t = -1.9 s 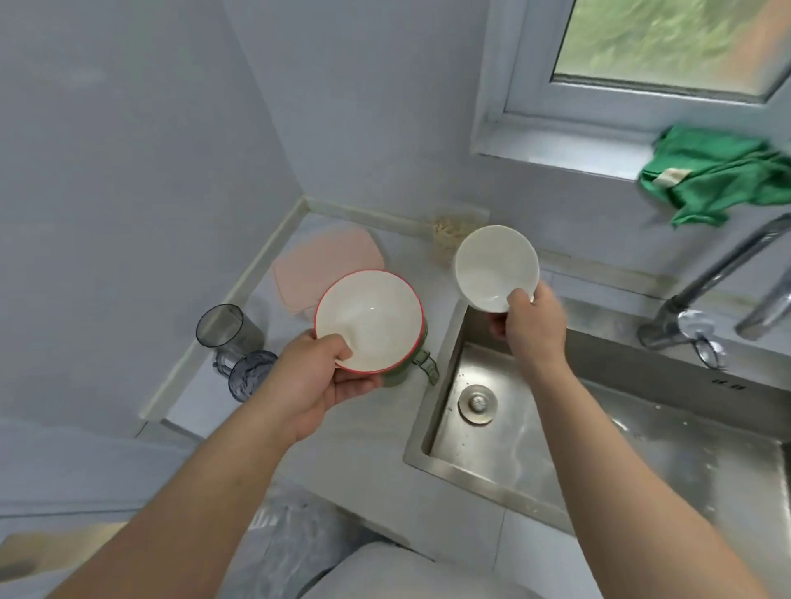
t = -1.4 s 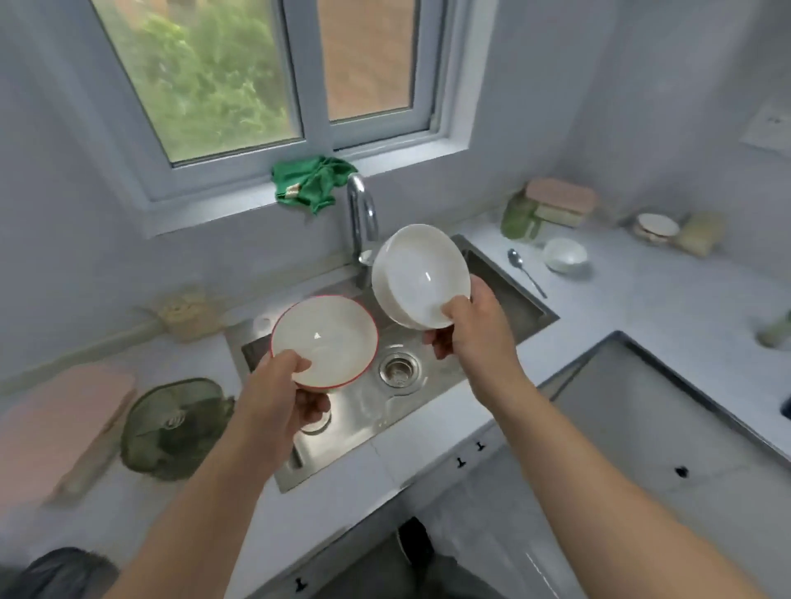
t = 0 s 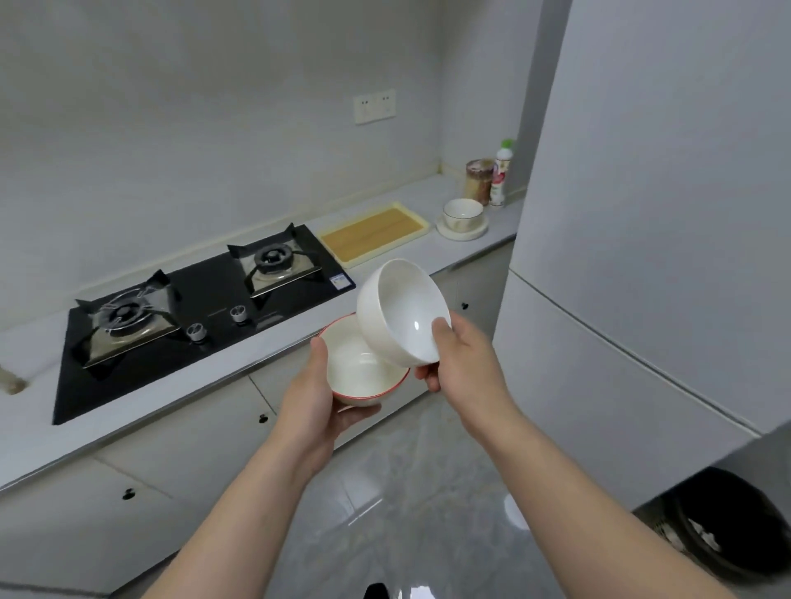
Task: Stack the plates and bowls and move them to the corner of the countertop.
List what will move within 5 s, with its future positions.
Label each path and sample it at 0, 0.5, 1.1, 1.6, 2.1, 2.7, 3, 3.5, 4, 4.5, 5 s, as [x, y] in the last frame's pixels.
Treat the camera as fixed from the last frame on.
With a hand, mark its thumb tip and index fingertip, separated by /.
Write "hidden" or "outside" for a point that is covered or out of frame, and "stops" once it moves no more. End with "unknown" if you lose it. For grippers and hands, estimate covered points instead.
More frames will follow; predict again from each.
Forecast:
red-rimmed bowl: [358, 363] [400, 242] [416, 172] [444, 147] [455, 160] [457, 192] [458, 200] [458, 205] stops
plain white bowl: [403, 312] [430, 223] [436, 178] [454, 161] [463, 169] [463, 194] [463, 202] [464, 207] stops
left hand: [321, 336]/[355, 340] [380, 227]/[400, 239] [406, 163]/[420, 170] [437, 130]/[449, 141] [447, 141]/[455, 160] [451, 183]/[450, 195] [448, 195]/[452, 197] [447, 200]/[454, 197] [456, 201]/[453, 193] [408, 212]/[397, 221] [375, 242]/[366, 256]
right hand: [441, 322]/[418, 332] [456, 224]/[442, 241] [457, 174]/[446, 188] [472, 157]/[464, 171] [478, 165]/[473, 174] [478, 185]/[476, 191] [478, 195]/[478, 197] [477, 203]/[477, 205] [479, 204]/[482, 203] [430, 182]/[428, 179] [412, 230]/[413, 231]

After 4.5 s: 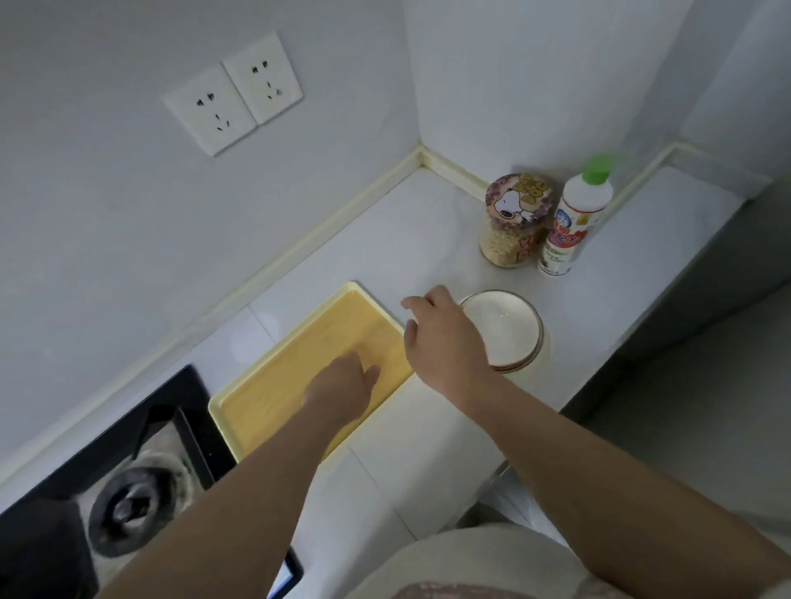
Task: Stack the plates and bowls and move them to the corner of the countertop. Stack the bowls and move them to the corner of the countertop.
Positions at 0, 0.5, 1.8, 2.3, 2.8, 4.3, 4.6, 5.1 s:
wood-grain tray: [311, 373] [329, 384] [346, 448] stops
left hand: [374, 363]/[354, 374] [316, 464]/[306, 478] unknown
right hand: [412, 320]/[404, 299] [390, 419]/[392, 435] unknown

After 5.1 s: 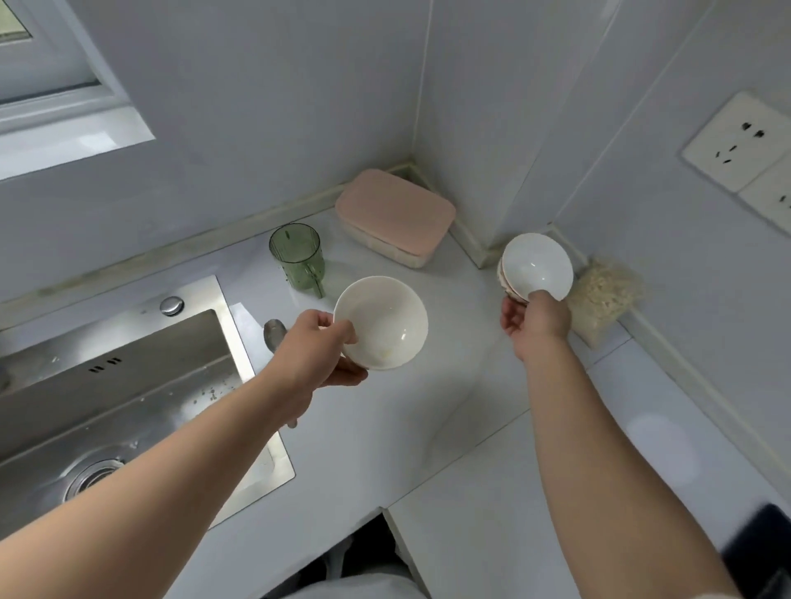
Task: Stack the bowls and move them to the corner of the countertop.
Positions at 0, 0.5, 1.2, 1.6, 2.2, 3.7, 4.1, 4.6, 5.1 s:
white bowl with faint print: [379, 322] [411, 403] outside hidden hidden hidden hidden hidden hidden
white bowl with orange pattern: [535, 269] [580, 413] outside hidden hidden hidden hidden hidden hidden
left hand: [350, 336]/[345, 332] [368, 399]/[389, 393] outside unknown
right hand: [526, 310]/[513, 295] [612, 484]/[600, 458] outside unknown

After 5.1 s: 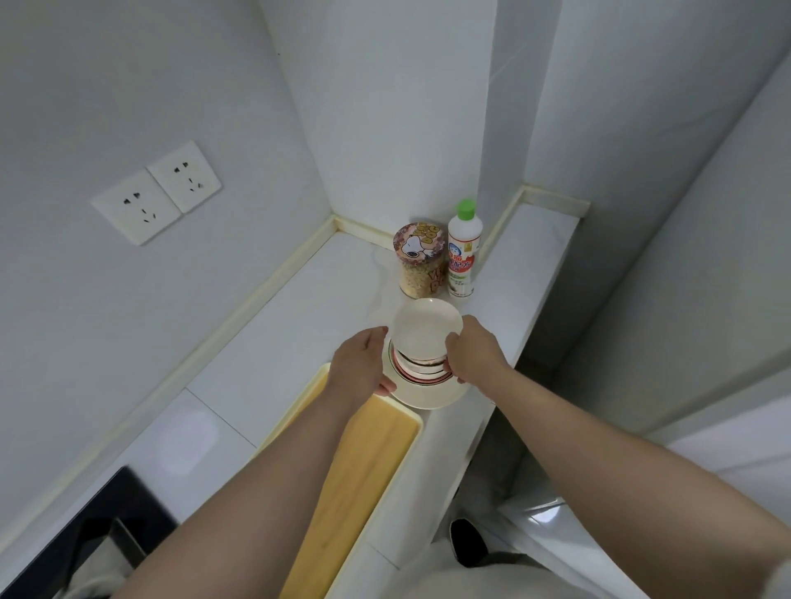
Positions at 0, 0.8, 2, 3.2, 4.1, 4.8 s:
red-rimmed bowl: [421, 374] [421, 374] [348, 318] [341, 258] [341, 258] hidden
plain white bowl: [421, 368] [421, 368] [348, 314] hidden hidden hidden
white bowl with faint print: [423, 362] [423, 362] [345, 305] [339, 250] [339, 250] hidden
white bowl with orange pattern: [426, 330] [426, 334] [341, 282] [335, 228] [335, 228] hidden
dark-rimmed cream bowl: [421, 382] [421, 382] [349, 324] [344, 264] [344, 264] hidden
cream plate: [424, 390] [424, 390] [354, 330] [347, 271] [347, 271] hidden
left hand: [378, 333]/[388, 329] [390, 329]/[389, 342] [316, 277]/[321, 303] [301, 259]/[311, 275] [204, 510]/[217, 496] unknown
right hand: [452, 335]/[454, 330] [451, 338]/[447, 330] [367, 273]/[363, 299] [347, 253]/[349, 271] [315, 440]/[318, 448] unknown

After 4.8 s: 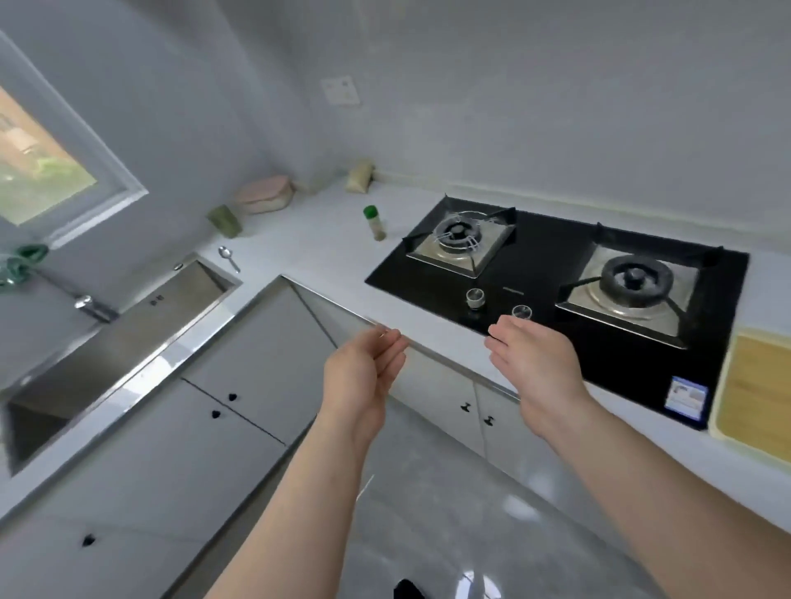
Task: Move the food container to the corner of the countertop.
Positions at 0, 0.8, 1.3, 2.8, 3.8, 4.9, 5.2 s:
pink-lidded food container: [265, 194] [265, 194] [265, 194] [259, 194] [258, 142] [405, 259] [554, 328]
left hand: [376, 340]/[387, 332] [149, 320]/[166, 317] [182, 238]/[192, 240] [238, 188]/[238, 192] [231, 132]/[230, 128] [382, 205]/[399, 191] [523, 259]/[560, 245]
right hand: [496, 327]/[508, 333] [214, 303]/[235, 309] [231, 223]/[249, 230] [263, 187]/[269, 186] [269, 144]/[278, 141] [402, 315]/[442, 328] [578, 411]/[622, 431]

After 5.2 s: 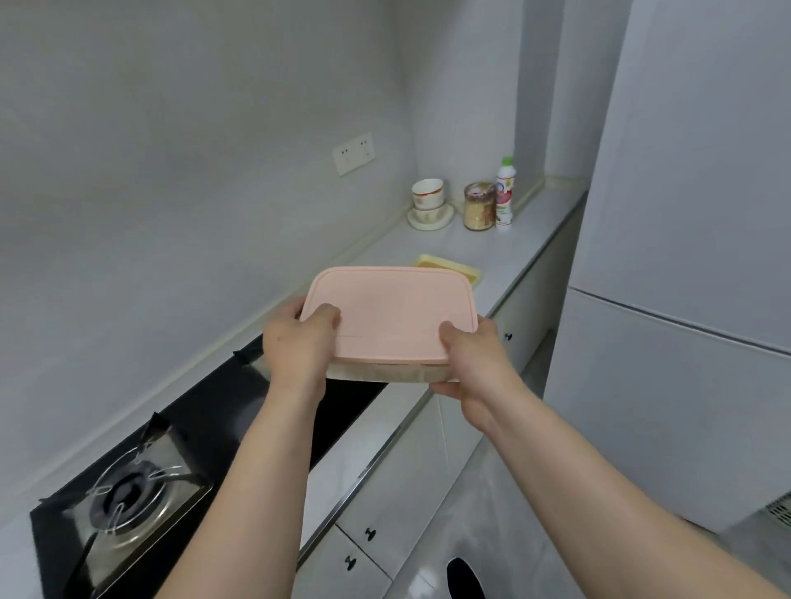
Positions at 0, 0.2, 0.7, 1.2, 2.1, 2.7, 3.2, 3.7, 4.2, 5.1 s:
pink-lidded food container: [389, 320] [408, 261] [420, 201] [402, 201] [392, 214] [390, 220] [392, 205] hidden hidden hidden
left hand: [333, 313]/[331, 295] [363, 259]/[359, 251] [383, 217]/[383, 213] [381, 223]/[381, 221] [384, 240]/[382, 237] [382, 245]/[370, 248] [361, 275]/[352, 274] [221, 478]/[195, 481] unknown
right hand: [447, 323]/[456, 313] [455, 265]/[461, 264] [452, 200]/[458, 207] [422, 209]/[418, 213] [411, 219]/[413, 224] [410, 220]/[415, 222] [377, 247]/[373, 253] [225, 403]/[211, 417] unknown

